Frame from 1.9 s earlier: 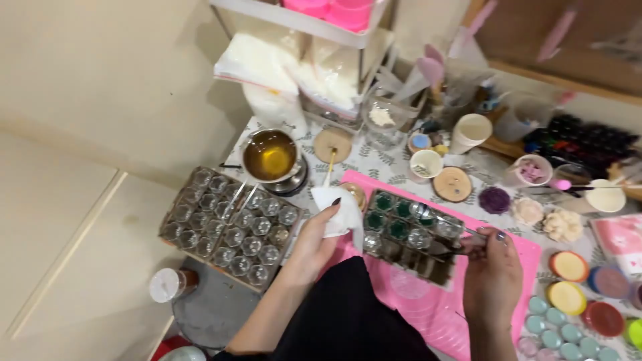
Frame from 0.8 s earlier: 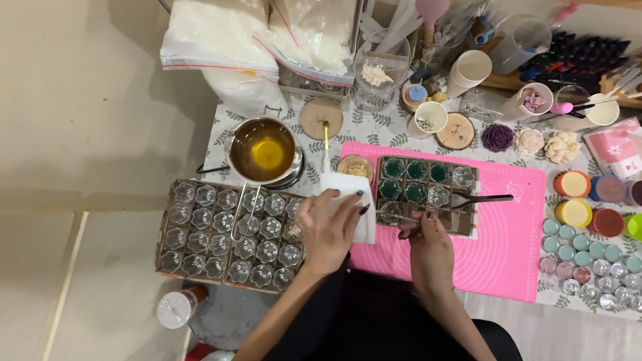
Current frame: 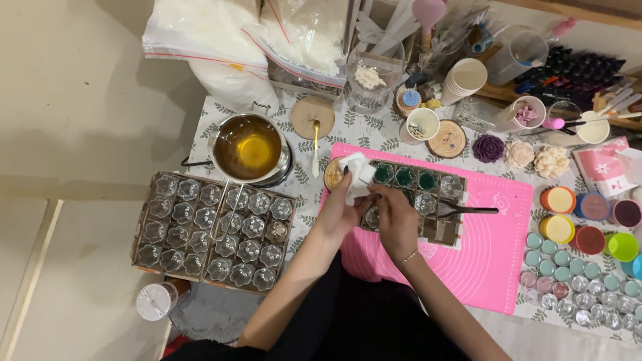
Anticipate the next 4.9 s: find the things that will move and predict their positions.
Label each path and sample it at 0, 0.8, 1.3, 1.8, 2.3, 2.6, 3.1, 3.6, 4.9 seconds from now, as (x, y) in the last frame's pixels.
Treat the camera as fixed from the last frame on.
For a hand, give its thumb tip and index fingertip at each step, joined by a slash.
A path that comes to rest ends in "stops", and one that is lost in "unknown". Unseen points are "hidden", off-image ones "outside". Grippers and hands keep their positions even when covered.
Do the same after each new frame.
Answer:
white paper tissue: (357, 174) (352, 183) (350, 169) (344, 172) (341, 169) (341, 169) (346, 167) stops
left hand: (347, 175)/(363, 175) (342, 181)/(340, 171) (330, 169)/(329, 157) (322, 188)/(319, 172) (333, 199)/(321, 175) (347, 182)/(336, 151) (347, 179)/(341, 155) (349, 184)/(344, 157) (348, 184)/(343, 158)
right hand: (381, 197)/(375, 186) (461, 191)/(446, 189) (370, 188)/(365, 180) (357, 174)/(354, 168) (354, 174)/(350, 165) (355, 170)/(346, 164) (361, 155)/(360, 157) (355, 166)/(353, 164) (359, 156)/(361, 161)

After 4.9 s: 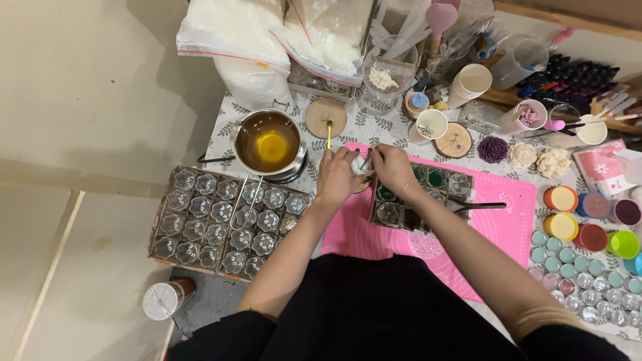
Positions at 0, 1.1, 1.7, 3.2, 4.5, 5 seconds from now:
long silver spoon: hidden hidden hidden hidden (381, 187) (416, 211)
left hand: (362, 178)/(357, 153) (363, 179)/(356, 153) (363, 177)/(356, 153) (361, 179)/(356, 156) (368, 190)/(350, 152) (362, 168)/(359, 164)
right hand: (373, 151)/(374, 157) (375, 162)/(380, 154) (377, 164)/(381, 162) (375, 167)/(373, 160) (393, 196)/(389, 204) (424, 224)/(415, 231)

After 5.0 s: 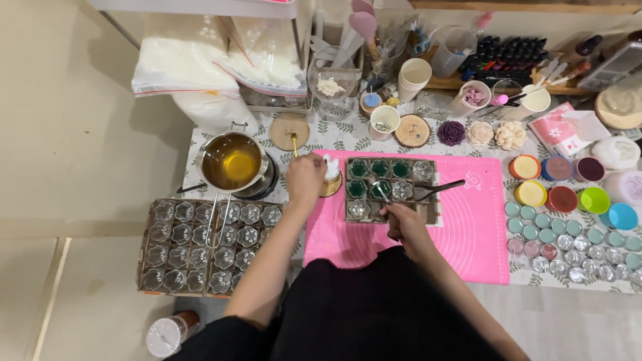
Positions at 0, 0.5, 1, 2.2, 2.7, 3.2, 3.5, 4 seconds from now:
white paper tissue: (330, 167) (309, 145) (300, 157) (276, 188) (340, 196) (361, 202) (363, 211) (371, 210)
long silver spoon: (383, 196) (380, 200) (370, 189) (327, 206) (328, 202) (330, 196) stops
left hand: (325, 165)/(322, 162) (303, 167)/(308, 171) (303, 180)/(314, 177) (274, 210)/(276, 201) (326, 220)/(340, 224) (330, 197)/(349, 199) (344, 208)/(341, 190) (351, 217)/(357, 211)
right hand: (392, 206)/(385, 214) (391, 214)/(384, 221) (382, 202)/(372, 210) (331, 220)/(329, 226) (356, 225)/(348, 196) (380, 213)/(373, 214) (385, 222)/(380, 224) (391, 217)/(382, 210)

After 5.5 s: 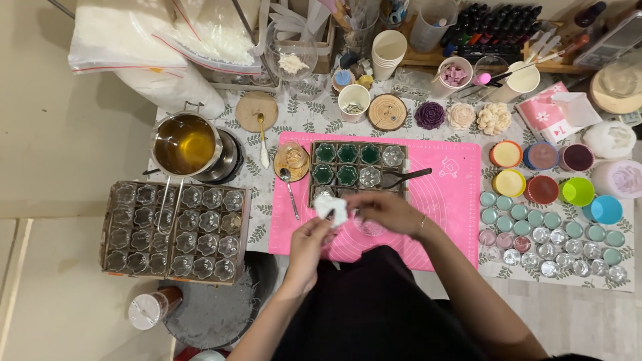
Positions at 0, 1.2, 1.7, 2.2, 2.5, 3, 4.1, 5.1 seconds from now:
white paper tissue: (330, 209) (236, 177) (241, 171) (238, 177) (236, 179) (241, 179) (253, 174) (261, 176)
empty clear glass candle holder: (392, 156) (388, 154) (347, 199) stops
glass holder with green wax: (346, 175) (346, 175) (346, 175) (347, 176) (346, 176) (347, 175) (387, 151) (395, 152)
left hand: (329, 222)/(335, 220) (240, 189)/(246, 189) (243, 183)/(250, 181) (238, 190)/(246, 191) (237, 191)/(244, 193) (242, 192)/(247, 195) (253, 187)/(262, 186) (261, 187)/(268, 181)
right hand: (358, 214)/(343, 203) (385, 165)/(411, 148) (346, 208)/(365, 193) (350, 187)/(363, 169) (345, 183)/(366, 168) (345, 183)/(367, 171) (381, 160)/(404, 148) (394, 163)/(414, 147)

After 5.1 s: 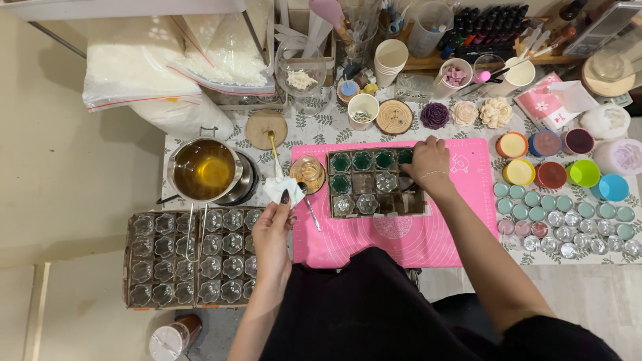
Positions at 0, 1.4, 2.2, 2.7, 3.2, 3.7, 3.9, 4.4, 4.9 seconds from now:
white paper tissue: (283, 192) (343, 215) (282, 233) (279, 229) (298, 222) (288, 205) (299, 207) (322, 236) (317, 222)
black-handled spoon: (422, 182) (422, 182) (422, 182) (422, 182) (422, 182) (420, 183) (423, 188) (446, 204) (445, 209)
empty clear glass candle holder: (385, 183) (385, 183) (385, 183) (383, 175) (365, 186) stops
left hand: (285, 202)/(289, 196) (339, 225)/(346, 225) (278, 240)/(277, 235) (276, 238)/(276, 233) (296, 230)/(293, 224) (288, 220)/(291, 203) (297, 212)/(298, 187) (320, 215)/(324, 223) (312, 206)/(317, 209)
right hand: (404, 168)/(421, 151) (353, 219)/(347, 217) (386, 185)/(400, 166) (380, 186)/(401, 169) (363, 191)/(381, 177) (434, 168)/(431, 168) (432, 177)/(427, 177) (459, 191)/(448, 192) (385, 210)/(392, 199)

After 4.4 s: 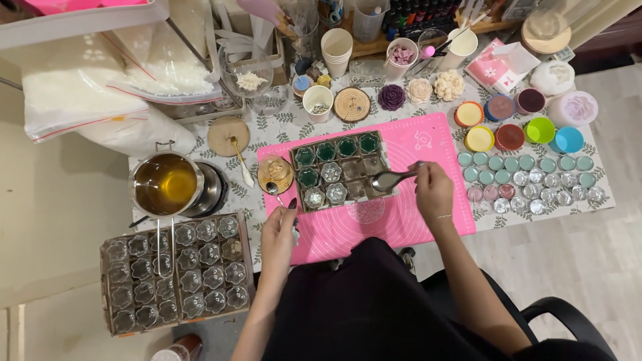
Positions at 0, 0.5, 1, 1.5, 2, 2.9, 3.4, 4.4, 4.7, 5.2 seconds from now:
white paper tissue: (295, 231) (286, 219) (280, 243) (276, 239) (268, 243) (264, 245) (263, 236) (345, 178) (439, 165) (429, 175)
empty clear glass candle holder: (336, 194) (336, 194) (336, 193) (359, 169) (353, 165) stops
empty clear glass candle holder: (313, 198) (313, 198) (313, 198) (313, 198) (313, 198) (358, 169) (370, 160) (374, 160) stops
left hand: (290, 211)/(295, 218) (279, 203)/(285, 205) (271, 216)/(275, 218) (266, 214)/(272, 214) (256, 220)/(261, 221) (252, 222)/(260, 225) (236, 222)/(255, 221) (329, 196)/(326, 186) (261, 214)/(237, 204) (187, 237)/(185, 238)
right hand: (422, 164)/(413, 167) (357, 195)/(363, 183) (333, 204)/(351, 190) (351, 178)/(369, 172) (328, 199)/(343, 185) (350, 176)/(370, 167) (367, 171)/(388, 158) (358, 181)/(350, 175) (447, 164)/(446, 160) (439, 143)/(445, 134)

